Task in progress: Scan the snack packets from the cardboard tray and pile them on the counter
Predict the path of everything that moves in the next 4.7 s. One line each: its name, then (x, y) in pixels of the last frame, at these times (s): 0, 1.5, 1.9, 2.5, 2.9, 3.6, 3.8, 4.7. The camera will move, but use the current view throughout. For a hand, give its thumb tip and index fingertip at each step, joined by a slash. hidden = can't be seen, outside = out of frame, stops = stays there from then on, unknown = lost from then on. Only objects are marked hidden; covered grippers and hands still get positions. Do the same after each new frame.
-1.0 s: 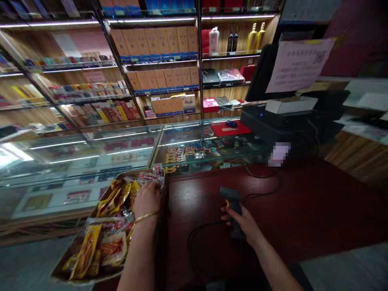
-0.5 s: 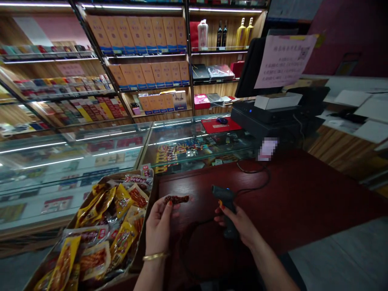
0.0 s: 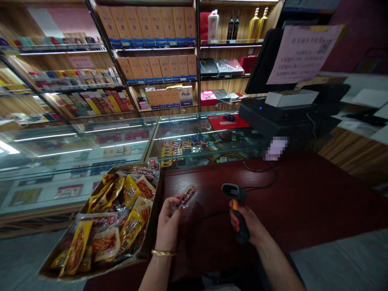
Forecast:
black handheld barcode scanner: (236, 200) (218, 207) (219, 206) (222, 202) (223, 202) (236, 202) (225, 201) (219, 208)
clear and red snack packet: (187, 197) (189, 194) (189, 194) (191, 190) (194, 190) (240, 179) stops
left hand: (183, 205)/(178, 202) (188, 199)/(181, 187) (186, 197)/(182, 192) (184, 192)/(182, 189) (187, 190)/(184, 188) (223, 185)/(224, 173) (189, 189)/(193, 182) (131, 190)/(134, 182)
right hand: (234, 201)/(231, 208) (222, 217)/(222, 211) (221, 216)/(223, 208) (224, 212)/(226, 208) (224, 211)/(226, 206) (232, 211)/(236, 206) (223, 212)/(226, 207) (219, 216)/(216, 212)

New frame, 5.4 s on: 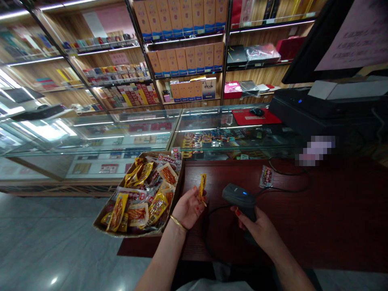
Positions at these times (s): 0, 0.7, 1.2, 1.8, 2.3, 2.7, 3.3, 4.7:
yellow snack packet: (202, 188) (202, 188) (202, 188) (205, 188) (210, 188) (203, 188) (204, 189) (223, 200)
left hand: (200, 189)/(202, 190) (202, 192)/(202, 186) (202, 190)/(202, 183) (204, 189)/(202, 181) (212, 197)/(208, 185) (201, 190)/(206, 184) (201, 193)/(205, 190) (211, 201)/(213, 192)
right hand: (236, 209)/(234, 209) (234, 213)/(232, 210) (234, 213)/(236, 217) (234, 215)/(235, 218) (236, 215)/(236, 217) (237, 216)/(237, 218) (236, 216)/(237, 218) (239, 208)/(240, 211)

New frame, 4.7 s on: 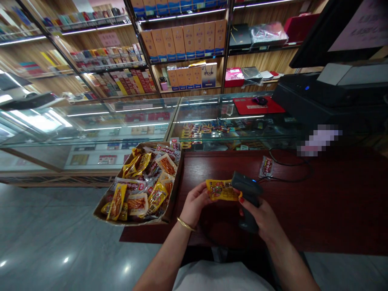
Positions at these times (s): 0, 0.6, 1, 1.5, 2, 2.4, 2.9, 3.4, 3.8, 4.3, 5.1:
black handheld barcode scanner: (247, 192) (255, 191) (255, 191) (250, 192) (253, 196) (254, 197) (244, 196) (242, 195) (241, 196) (237, 194) (241, 194)
yellow snack packet: (222, 190) (225, 189) (223, 190) (213, 181) (211, 179) (211, 177) (174, 175) (138, 159) (141, 161) (146, 163) (146, 163)
yellow snack packet: (167, 165) (167, 165) (167, 165) (167, 165) (167, 165) (167, 165) (167, 165) (167, 165) (169, 169) (176, 167) (200, 179)
left hand: (210, 192)/(212, 183) (213, 190)/(212, 187) (217, 190)/(211, 188) (209, 183)/(205, 180) (205, 182)/(204, 179) (204, 183)/(203, 179) (170, 183)/(172, 179) (154, 172)/(160, 157) (161, 169)/(172, 163) (175, 173)/(172, 166) (197, 188)/(200, 180)
right hand: (238, 198)/(239, 201) (248, 198)/(241, 191) (247, 197)/(242, 190) (243, 199)/(240, 199) (245, 204)/(241, 206) (246, 205)/(243, 207) (236, 206)/(236, 209) (236, 206)/(234, 207) (235, 206)/(234, 208) (231, 204)/(231, 205) (234, 205)/(236, 208)

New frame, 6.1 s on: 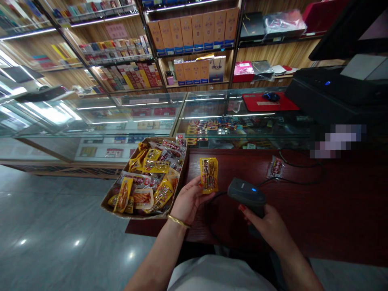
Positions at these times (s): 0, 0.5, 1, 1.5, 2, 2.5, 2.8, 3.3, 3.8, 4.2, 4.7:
black handheld barcode scanner: (248, 196) (249, 195) (250, 195) (251, 195) (247, 193) (247, 194) (253, 195) (250, 196) (236, 198) (237, 198) (241, 198)
yellow snack packet: (209, 175) (209, 175) (208, 175) (203, 186) (165, 175) stops
clear and red snack packet: (172, 151) (172, 151) (172, 151) (172, 151) (171, 152) (176, 153) (208, 184) (214, 179) (213, 176) (214, 175) (220, 175)
left hand: (205, 187)/(208, 175) (205, 187)/(208, 176) (205, 186)/(207, 176) (193, 183)/(195, 184) (164, 158)/(169, 154) (173, 152)/(173, 151) (190, 177)/(199, 178) (204, 183)/(204, 175) (204, 180)/(208, 174) (203, 179)/(207, 172) (209, 176)/(211, 171)
right hand: (241, 207)/(243, 211) (242, 206)/(243, 210) (243, 206)/(244, 209) (243, 208)/(244, 209) (240, 205)/(242, 207) (239, 207)/(241, 205) (244, 206)/(244, 207) (242, 206)/(241, 206) (234, 210)/(231, 206) (233, 208)/(232, 206) (238, 208)/(235, 207)

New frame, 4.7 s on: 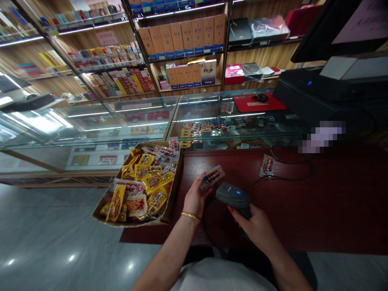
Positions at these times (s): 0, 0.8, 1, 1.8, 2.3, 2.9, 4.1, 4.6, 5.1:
black handheld barcode scanner: (234, 198) (262, 201) (249, 198) (237, 196) (239, 196) (240, 197) (232, 203) (236, 200) (237, 198)
clear and red snack packet: (212, 177) (261, 169) stops
clear and red snack packet: (165, 151) (165, 151) (165, 151) (166, 153) (186, 176) (197, 198) (203, 195) (202, 190) (204, 191)
left hand: (202, 179)/(205, 173) (249, 177)/(250, 170) (224, 176)/(228, 168) (168, 156)/(169, 151) (189, 176)/(185, 172) (191, 189)/(206, 181) (201, 201)/(208, 192) (203, 197)/(206, 189) (205, 197)/(207, 190)
right hand: (231, 209)/(230, 207) (254, 214)/(253, 216) (243, 211)/(244, 213) (232, 208)/(235, 212) (233, 208)/(236, 211) (235, 209)/(235, 211) (232, 213)/(229, 208) (235, 211)/(233, 208) (236, 209)/(235, 209)

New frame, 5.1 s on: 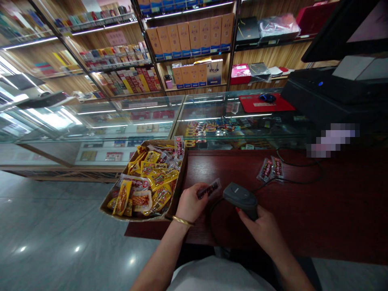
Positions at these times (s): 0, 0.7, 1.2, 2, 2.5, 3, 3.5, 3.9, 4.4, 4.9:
black handheld barcode scanner: (241, 199) (255, 202) (239, 198) (239, 197) (243, 199) (242, 199) (243, 199) (241, 197) (244, 195) (249, 196)
clear and red snack packet: (209, 190) (255, 171) (256, 173) stops
clear and red snack packet: (179, 146) (179, 146) (180, 147) (180, 152) (202, 189) (208, 184) (206, 184) (206, 183) (208, 181) (218, 174)
left hand: (208, 196)/(211, 189) (248, 173)/(250, 163) (185, 145)/(187, 143) (179, 144)/(179, 146) (196, 188)/(198, 175) (204, 189)/(197, 182) (200, 180)/(195, 180) (200, 182)/(199, 178) (202, 183)/(201, 178) (210, 174)/(209, 171)
right hand: (240, 210)/(238, 209) (250, 212)/(249, 212) (237, 209)/(236, 208) (235, 209)/(235, 211) (240, 211)/(239, 213) (239, 210)/(239, 213) (239, 208)/(239, 213) (238, 206)/(238, 209) (239, 205)/(239, 206) (244, 205)/(243, 206)

